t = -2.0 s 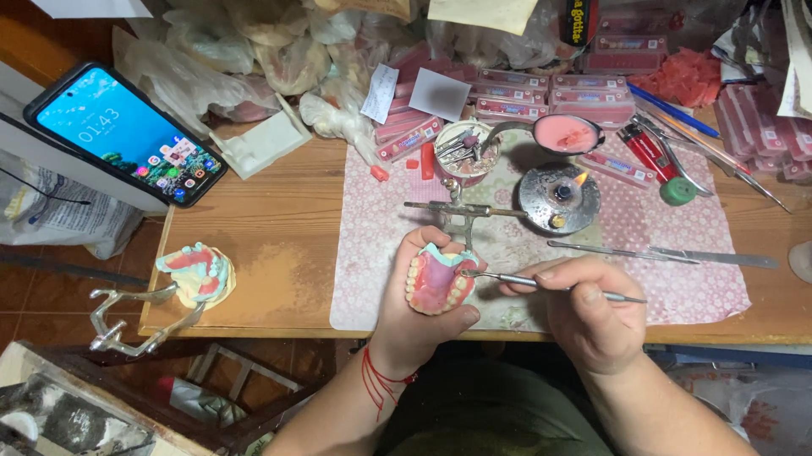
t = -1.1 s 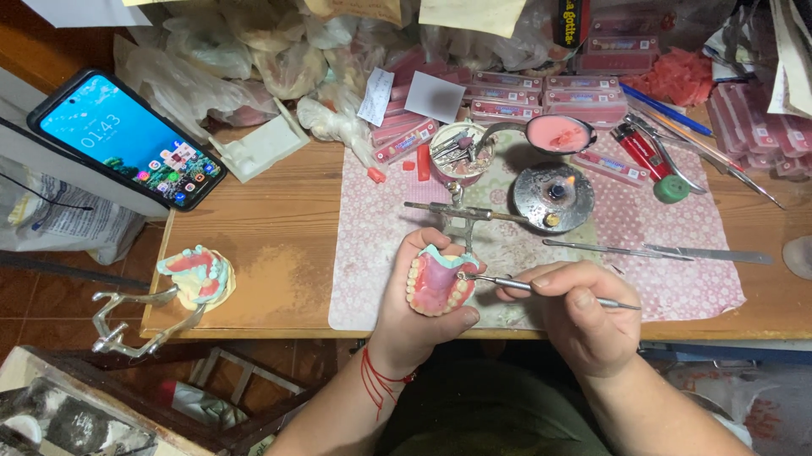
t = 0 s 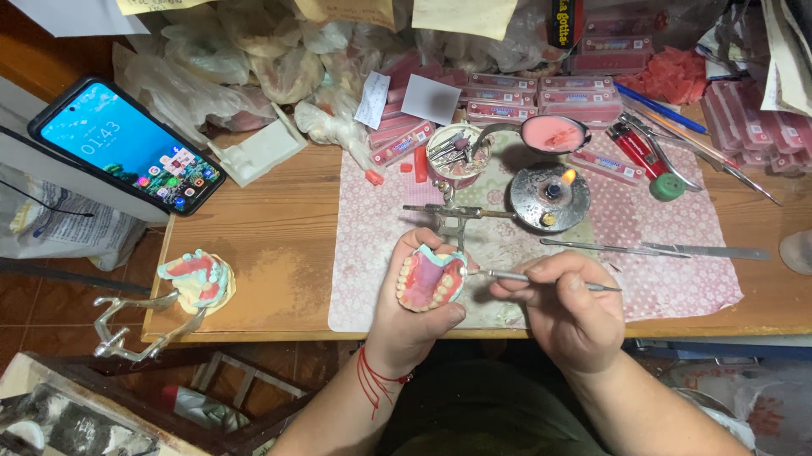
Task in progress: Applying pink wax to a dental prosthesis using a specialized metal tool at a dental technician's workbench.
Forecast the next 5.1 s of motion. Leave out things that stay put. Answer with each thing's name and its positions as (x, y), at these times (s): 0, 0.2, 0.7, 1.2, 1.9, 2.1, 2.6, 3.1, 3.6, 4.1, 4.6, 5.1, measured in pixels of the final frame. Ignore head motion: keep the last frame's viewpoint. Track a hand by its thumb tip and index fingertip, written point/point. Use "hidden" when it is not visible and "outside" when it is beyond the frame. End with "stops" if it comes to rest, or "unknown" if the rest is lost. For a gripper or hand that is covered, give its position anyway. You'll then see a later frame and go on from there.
upper denture model on metal articulator arm: (431, 276) (430, 275) (422, 274) (417, 272) (449, 265) stops
metal wax spatula: (543, 279) (540, 272) (522, 276) (594, 242) (647, 163) (655, 158) (646, 163) (647, 161) (645, 165) (641, 166) (633, 163) (641, 178)
left hand: (467, 318)/(431, 245) (465, 317)/(432, 245) (454, 314)/(433, 244) (441, 308)/(427, 239) (469, 294)/(457, 243) stops
right hand: (568, 282)/(534, 278) (569, 277)/(535, 271) (552, 277)/(518, 272) (630, 243)/(597, 240) (667, 158)/(642, 154) (671, 157)/(651, 148) (658, 161)/(639, 155) (663, 160)/(641, 153) (657, 167)/(639, 159) (660, 158)/(634, 157) (667, 152)/(624, 156) (648, 176)/(628, 167)

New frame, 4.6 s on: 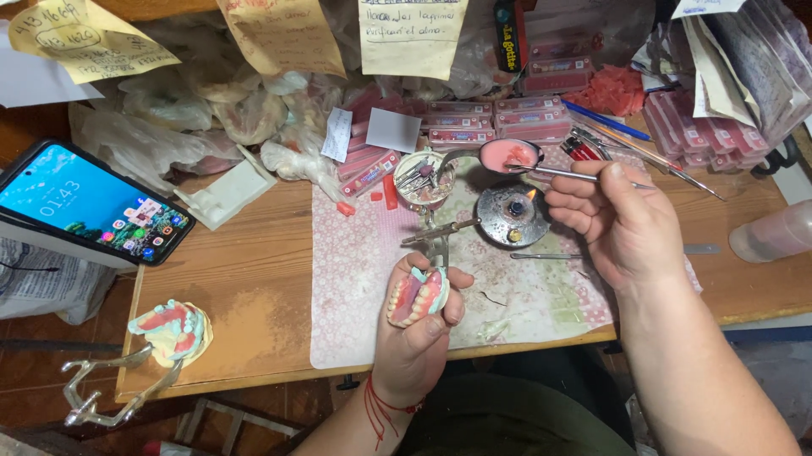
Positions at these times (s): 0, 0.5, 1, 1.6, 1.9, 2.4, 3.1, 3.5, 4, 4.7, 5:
upper denture model on metal articulator arm: (419, 295) (418, 295) (418, 295) (417, 296) (417, 296) (416, 294) (407, 296) stops
metal wax spatula: (582, 176) (589, 190) (587, 178) (583, 178) (581, 177) (593, 206) (513, 276) (512, 277) (500, 286) (498, 279) (504, 268)
left hand: (443, 320)/(426, 268) (444, 321)/(426, 268) (445, 321)/(425, 269) (446, 320)/(424, 269) (444, 321)/(424, 269) (439, 320)/(425, 271) (427, 326)/(419, 268) (425, 330)/(423, 271) (421, 328)/(421, 273) (418, 325)/(419, 272) (425, 327)/(422, 270)
right hand: (610, 165)/(573, 170) (594, 188)/(577, 180) (600, 175)/(582, 169) (603, 172)/(572, 171) (606, 171)/(574, 170) (618, 200)/(589, 198) (543, 269)/(517, 266) (549, 267)/(518, 267) (535, 279)/(503, 279) (532, 274)/(502, 270) (537, 263)/(506, 260)

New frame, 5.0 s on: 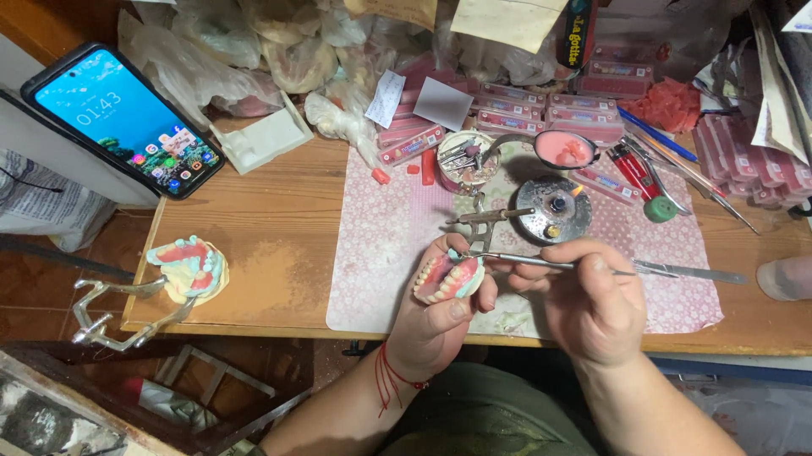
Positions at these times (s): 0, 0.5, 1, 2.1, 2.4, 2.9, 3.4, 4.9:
metal wax spatula: (551, 262) (579, 266) (579, 263) (550, 271) (556, 277) (560, 325) (632, 259) (556, 290)
left hand: (466, 307)/(465, 250) (478, 312)/(468, 258) (479, 312)/(471, 258) (480, 312)/(473, 247) (478, 311)/(470, 249) (479, 309)/(471, 255) (477, 306)/(468, 255) (483, 310)/(475, 257)
right hand: (587, 263)/(553, 255) (614, 256)/(572, 260) (617, 250)/(578, 256) (588, 264)/(552, 264) (603, 275)/(563, 273) (594, 349)/(555, 329) (675, 266)/(637, 258) (585, 292)/(558, 290)

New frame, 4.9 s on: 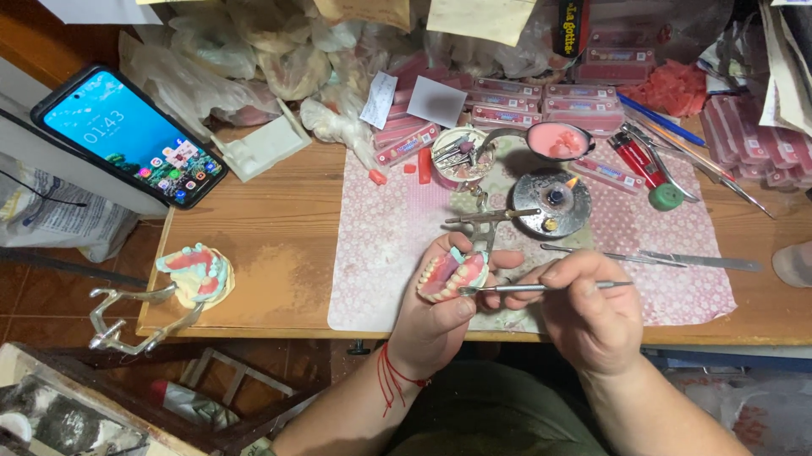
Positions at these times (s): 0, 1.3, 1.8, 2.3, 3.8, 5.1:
upper denture model on metal articulator arm: (453, 274) (458, 281) (468, 286) (482, 293) (471, 252) (473, 253)
metal wax spatula: (548, 286) (556, 264) (582, 270) (598, 275) (641, 212) (644, 213)
left hand: (474, 309)/(468, 255) (482, 318)/(472, 253) (501, 328)/(476, 265) (514, 332)/(483, 270) (491, 275)/(466, 220) (497, 274)/(470, 219)
right hand: (577, 287)/(551, 286) (590, 261)/(560, 257) (611, 266)/(579, 264) (624, 272)/(593, 271) (664, 202)/(633, 203) (669, 204)/(639, 204)

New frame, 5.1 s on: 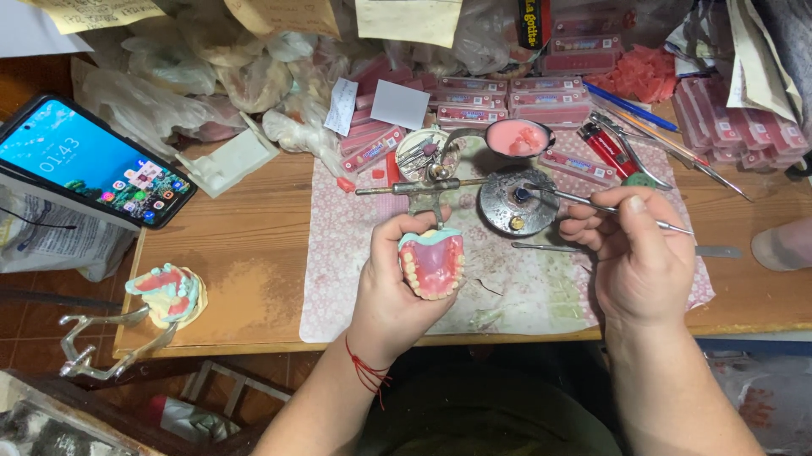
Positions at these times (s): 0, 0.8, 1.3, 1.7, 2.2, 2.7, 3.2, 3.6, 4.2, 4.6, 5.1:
metal wax spatula: (606, 209) (607, 209) (549, 258) (546, 265) (546, 262) (544, 266) (550, 262) (547, 273) (554, 267) (542, 273) (534, 278)
right hand: (629, 199)/(602, 200) (630, 200)/(602, 201) (564, 263)/(540, 255) (561, 271)/(538, 263) (559, 271)/(537, 261) (556, 275)/(533, 267) (559, 269)/(541, 261) (563, 281)/(540, 274) (566, 278)/(542, 267) (552, 283)/(528, 273) (547, 291)/(523, 277)

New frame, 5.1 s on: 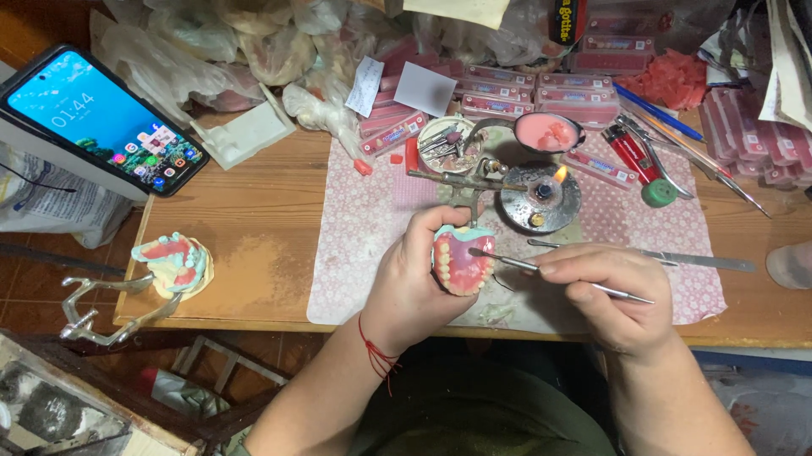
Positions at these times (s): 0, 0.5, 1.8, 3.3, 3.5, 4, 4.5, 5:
metal wax spatula: (561, 275) (572, 273) (620, 213) (637, 218) (636, 218) (637, 218) (635, 217) (579, 273)
right hand: (574, 289)/(548, 274) (584, 285)/(558, 272) (633, 211)/(614, 204) (651, 208)/(627, 206) (651, 211)/(628, 206) (650, 212)/(628, 206) (648, 210)/(628, 206) (591, 281)/(558, 272)

